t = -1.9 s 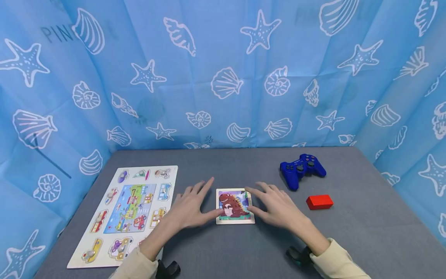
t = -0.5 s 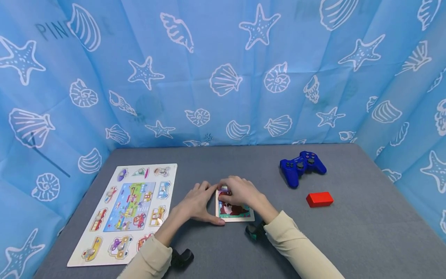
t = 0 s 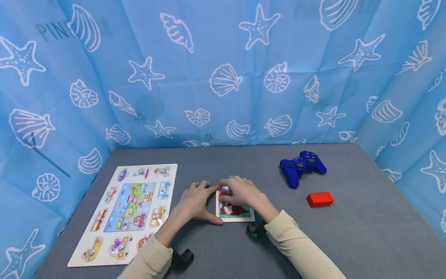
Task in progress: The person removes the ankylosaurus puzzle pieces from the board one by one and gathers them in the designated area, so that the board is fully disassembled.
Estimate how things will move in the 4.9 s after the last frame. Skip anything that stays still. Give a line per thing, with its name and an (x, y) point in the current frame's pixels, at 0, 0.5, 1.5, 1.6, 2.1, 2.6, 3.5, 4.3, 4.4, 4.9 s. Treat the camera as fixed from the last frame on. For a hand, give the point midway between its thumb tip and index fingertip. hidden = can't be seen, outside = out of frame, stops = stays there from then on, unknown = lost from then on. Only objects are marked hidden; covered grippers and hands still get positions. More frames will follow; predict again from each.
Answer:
purple and red corner puzzle piece: (224, 192) (224, 192) (224, 192) (224, 192) (224, 192) (224, 192) (224, 192) (229, 189) (231, 187) (242, 184)
right hand: (223, 195) (223, 196) (224, 195) (224, 196) (224, 195) (224, 195) (225, 193) (232, 190) (235, 188) (245, 184)

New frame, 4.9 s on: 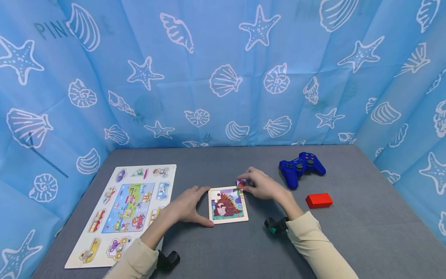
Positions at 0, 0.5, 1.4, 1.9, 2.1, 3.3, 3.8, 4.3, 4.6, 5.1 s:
right hand: (244, 185) (248, 184) (249, 182) (249, 182) (249, 182) (222, 190) (220, 195) stops

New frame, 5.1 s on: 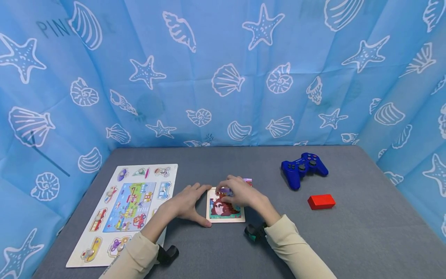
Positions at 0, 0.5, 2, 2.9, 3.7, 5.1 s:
purple and red edge puzzle piece: (226, 192) (226, 193) (226, 192) (227, 192) (235, 186) (257, 183)
right hand: (223, 198) (224, 197) (227, 194) (227, 194) (240, 186) (261, 182)

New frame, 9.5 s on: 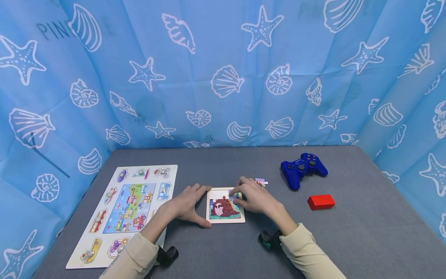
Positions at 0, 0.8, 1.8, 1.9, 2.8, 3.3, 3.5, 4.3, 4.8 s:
purple and green corner puzzle piece: (236, 195) (236, 194) (235, 195) (236, 194) (262, 183) (270, 183) (275, 183) (276, 183) hidden
right hand: (236, 200) (234, 197) (237, 196) (238, 195) (266, 183) (275, 181) (278, 182) (279, 183) (266, 183)

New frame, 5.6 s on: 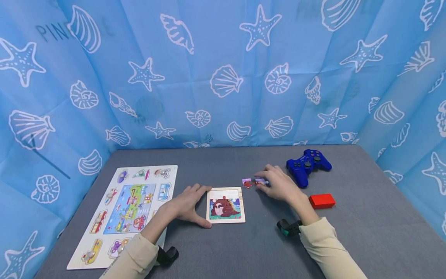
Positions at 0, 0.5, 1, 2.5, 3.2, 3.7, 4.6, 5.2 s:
dinosaur face puzzle piece: (216, 205) (216, 205) (216, 205) (215, 204) (215, 204) (215, 202) (218, 201) (234, 198)
right hand: (260, 181) (241, 185) (222, 194) (215, 204) (217, 205) (216, 205) (218, 200) (236, 198)

